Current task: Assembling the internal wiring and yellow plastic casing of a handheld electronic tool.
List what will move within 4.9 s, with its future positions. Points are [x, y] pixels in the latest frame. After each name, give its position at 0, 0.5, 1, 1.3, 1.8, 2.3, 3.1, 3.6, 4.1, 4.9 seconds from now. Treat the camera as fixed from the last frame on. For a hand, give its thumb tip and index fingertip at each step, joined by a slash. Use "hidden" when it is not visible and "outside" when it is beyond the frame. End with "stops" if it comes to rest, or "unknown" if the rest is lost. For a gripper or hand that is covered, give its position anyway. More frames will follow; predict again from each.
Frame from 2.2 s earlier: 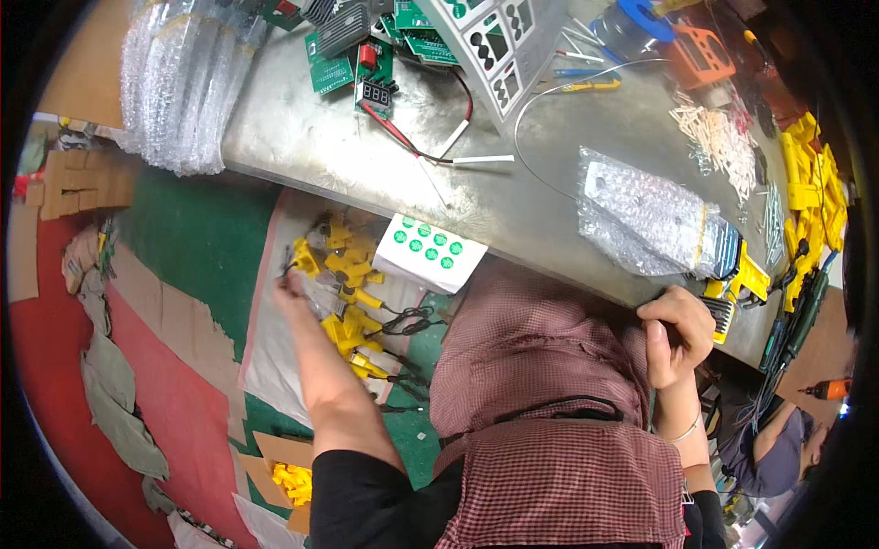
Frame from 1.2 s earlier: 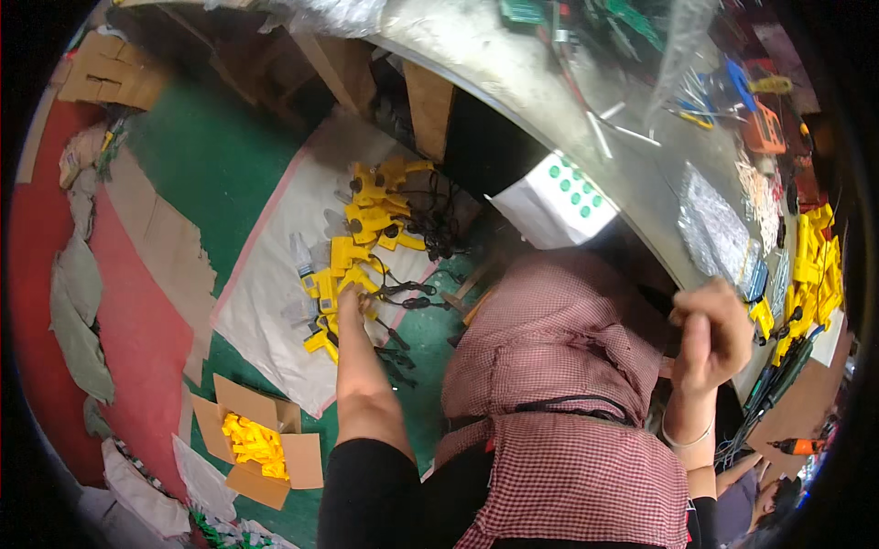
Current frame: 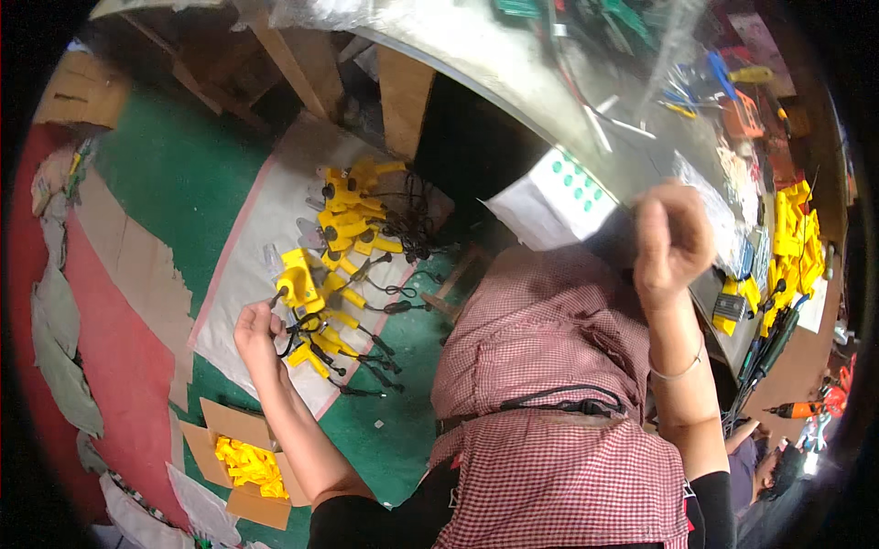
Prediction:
assembled yellow corded tool: [298, 281] [633, 363] [689, 432] [712, 369] [699, 354] [700, 362] [697, 362] [698, 364] [718, 399] [650, 378]
dark green electric screwdriver: [776, 340] [776, 340] [776, 340] [774, 339] [796, 407] [802, 406] [810, 396] [810, 385] [777, 343] [774, 350]
left hand: [258, 302]/[265, 305] [637, 473]/[627, 438] [656, 430]/[714, 390] [714, 365]/[730, 345] [708, 352]/[714, 323] [712, 355]/[713, 330] [709, 359]/[712, 330] [712, 359]/[714, 335] [706, 402]/[734, 386] [602, 363]/[640, 358]
right hand: [645, 198]/[644, 203] [566, 369]/[603, 328] [702, 436]/[715, 417] [761, 345]/[779, 344] [798, 397]/[803, 371] [797, 400]/[791, 373] [807, 403]/[802, 372] [806, 391]/[801, 357] [777, 337]/[789, 337] [674, 467]/[669, 446]

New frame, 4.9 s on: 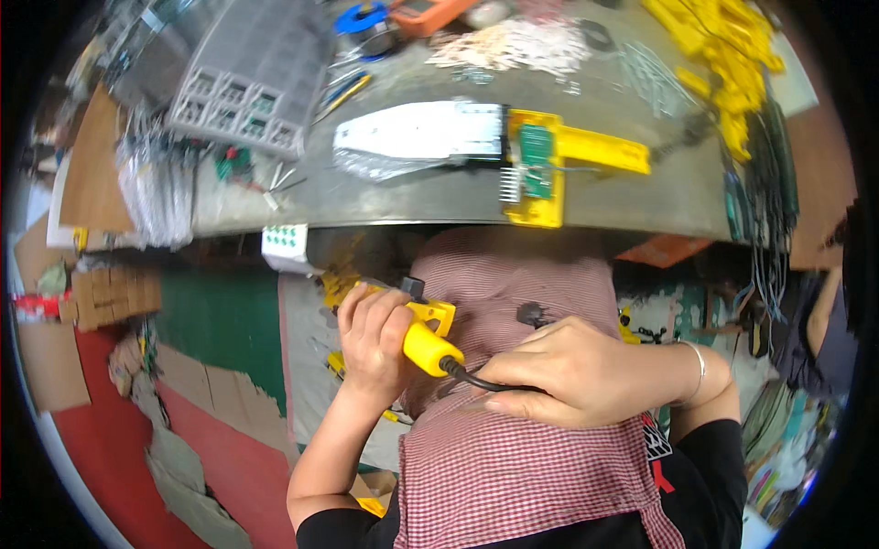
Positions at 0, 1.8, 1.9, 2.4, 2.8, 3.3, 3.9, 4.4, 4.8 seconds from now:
assembled yellow corded tool: [412, 327] [345, 355] hidden hidden hidden hidden hidden hidden hidden
yellow corded tool with circuit board and bubble-wrapped plate: [508, 143] [508, 143] [508, 143] [508, 143] [486, 150] [483, 142] [480, 146] [482, 145] [475, 152]
left hand: [424, 325]/[409, 311] [364, 311]/[366, 304] [363, 303]/[363, 296] [393, 225]/[397, 191] [447, 195]/[462, 114] [465, 231]/[456, 192] [492, 244]/[462, 198] [507, 243]/[514, 194] [508, 232]/[522, 190]
right hand: [493, 423]/[499, 395] [596, 173]/[586, 163] [656, 159]/[648, 147] [668, 182]/[668, 144] [664, 199]/[660, 181] [657, 170]/[653, 145] [652, 169]/[642, 141] [644, 181]/[643, 158] [561, 165]/[548, 137]

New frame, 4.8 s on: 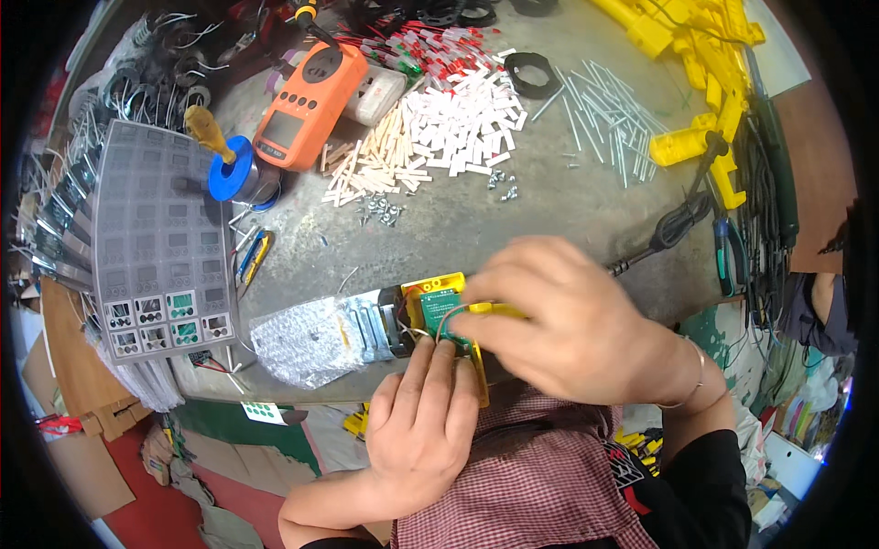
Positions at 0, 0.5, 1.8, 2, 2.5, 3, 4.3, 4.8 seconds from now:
yellow plastic casing cover: [698, 140] [698, 140] [698, 140] [698, 140] [698, 140] [698, 140] [698, 140] [730, 159]
left hand: [460, 396]/[464, 361] [463, 399]/[458, 369] [452, 389]/[454, 357] [452, 387]/[456, 355] [455, 383]/[453, 354] [452, 375]/[455, 349] [445, 365]/[501, 294] [461, 356]/[509, 290]
right hand: [503, 337]/[482, 309] [466, 347]/[439, 331] [454, 350]/[429, 332] [452, 351]/[443, 336] [455, 325]/[431, 305] [513, 299]/[472, 266] [594, 294]/[586, 262] [734, 142]/[727, 151]

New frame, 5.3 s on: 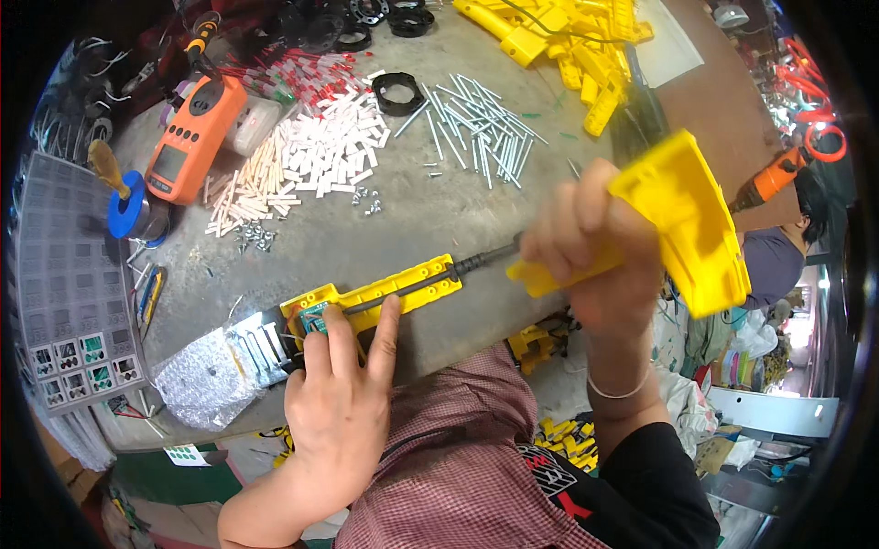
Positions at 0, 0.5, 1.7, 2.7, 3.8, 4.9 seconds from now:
yellow corded tool with circuit board and bubble-wrapped plate: [291, 331] [291, 335] [294, 339] [274, 355] [300, 329] [309, 335]
yellow plastic casing cover: [659, 226] [534, 299] [348, 323] [339, 350] [359, 328] [359, 335]
left hand: [360, 365]/[389, 299] [372, 361]/[391, 301] [350, 416]/[326, 384] [282, 329]/[266, 289] [294, 281]/[308, 264] [349, 360]/[324, 304]
right hand: [634, 213]/[589, 221] [430, 272]/[449, 258] [376, 425]/[364, 416] [372, 273]/[382, 274] [430, 226]/[420, 211] [435, 315]/[428, 262]

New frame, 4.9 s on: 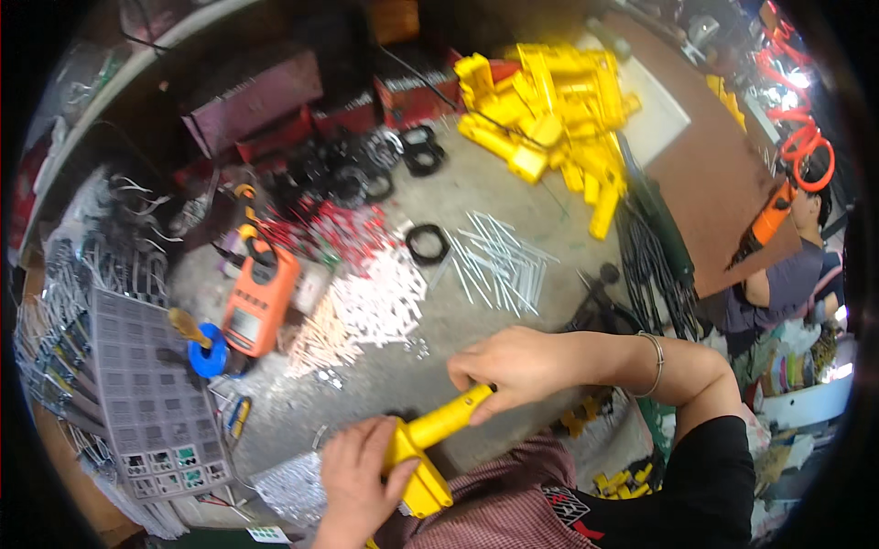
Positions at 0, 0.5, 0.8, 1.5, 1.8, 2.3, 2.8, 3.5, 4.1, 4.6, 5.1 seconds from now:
yellow plastic casing cover: [420, 442] [436, 430] [444, 426] [425, 433] [409, 448] stops
handful of short silver screws: hidden hidden hidden [440, 248] [466, 320] [477, 326] stops
left hand: [413, 460]/[392, 424] [423, 452]/[397, 414] [432, 455]/[405, 416] [386, 428]/[385, 399] [417, 362]/[427, 347] [434, 328]/[436, 307] [393, 378]/[399, 363] [423, 524]/[415, 516] [412, 519]/[404, 511] [379, 497]/[385, 488] [358, 434]/[368, 418]
right hand: [478, 423]/[469, 382] [261, 72]/[283, 49] [257, 55]/[260, 39] [419, 250]/[416, 256] [458, 327]/[461, 318] [465, 315]/[461, 309] [477, 312]/[475, 300] [465, 510]/[459, 502] [388, 428]/[377, 421] [406, 437]/[390, 420] [529, 294]/[530, 290]

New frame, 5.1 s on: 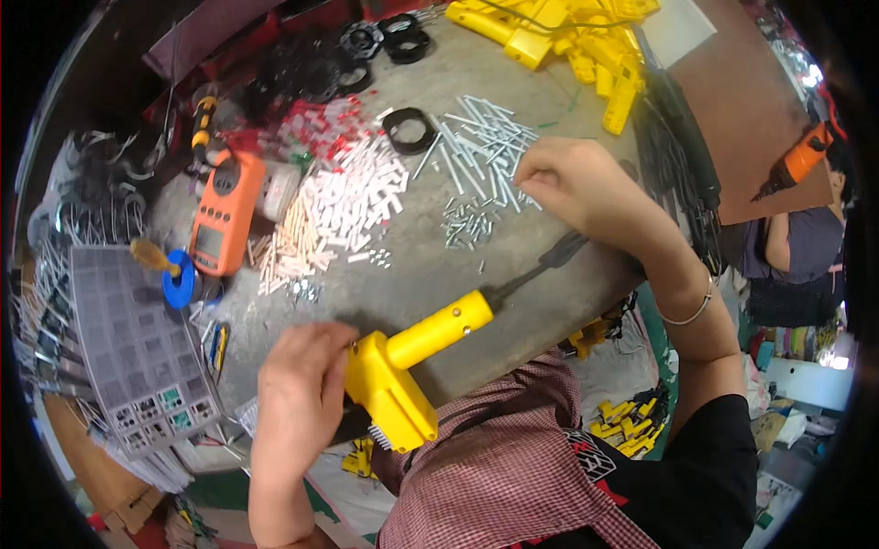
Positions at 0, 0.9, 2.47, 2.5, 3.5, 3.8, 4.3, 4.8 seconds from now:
yellow corded tool with circuit board and bubble-wrapped plate: [346, 373] [346, 373] [372, 360] [375, 356] [355, 371] [347, 364] [375, 375] [374, 377]
dark green electric screwdriver: [684, 135] [684, 135] [684, 135] [684, 135] [715, 141] [711, 272] [587, 323] [534, 332]
yellow plastic casing cover: [398, 365] [398, 365] [419, 356] [418, 352] [407, 358] [409, 347] [418, 353] [417, 353]
left hand: [333, 357]/[343, 338] [389, 219]/[396, 205] [403, 347]/[425, 311] [403, 350]/[422, 315] [411, 351]/[395, 332] [449, 348]/[438, 306] [467, 352]/[448, 309] [460, 348]/[449, 323]
right hand: [528, 187]/[529, 184] [455, 183]/[452, 143] [436, 357]/[437, 344] [433, 358]/[437, 345] [707, 150]/[692, 113] [758, 313]/[668, 124] [624, 445]/[583, 266] [542, 447]/[486, 303]

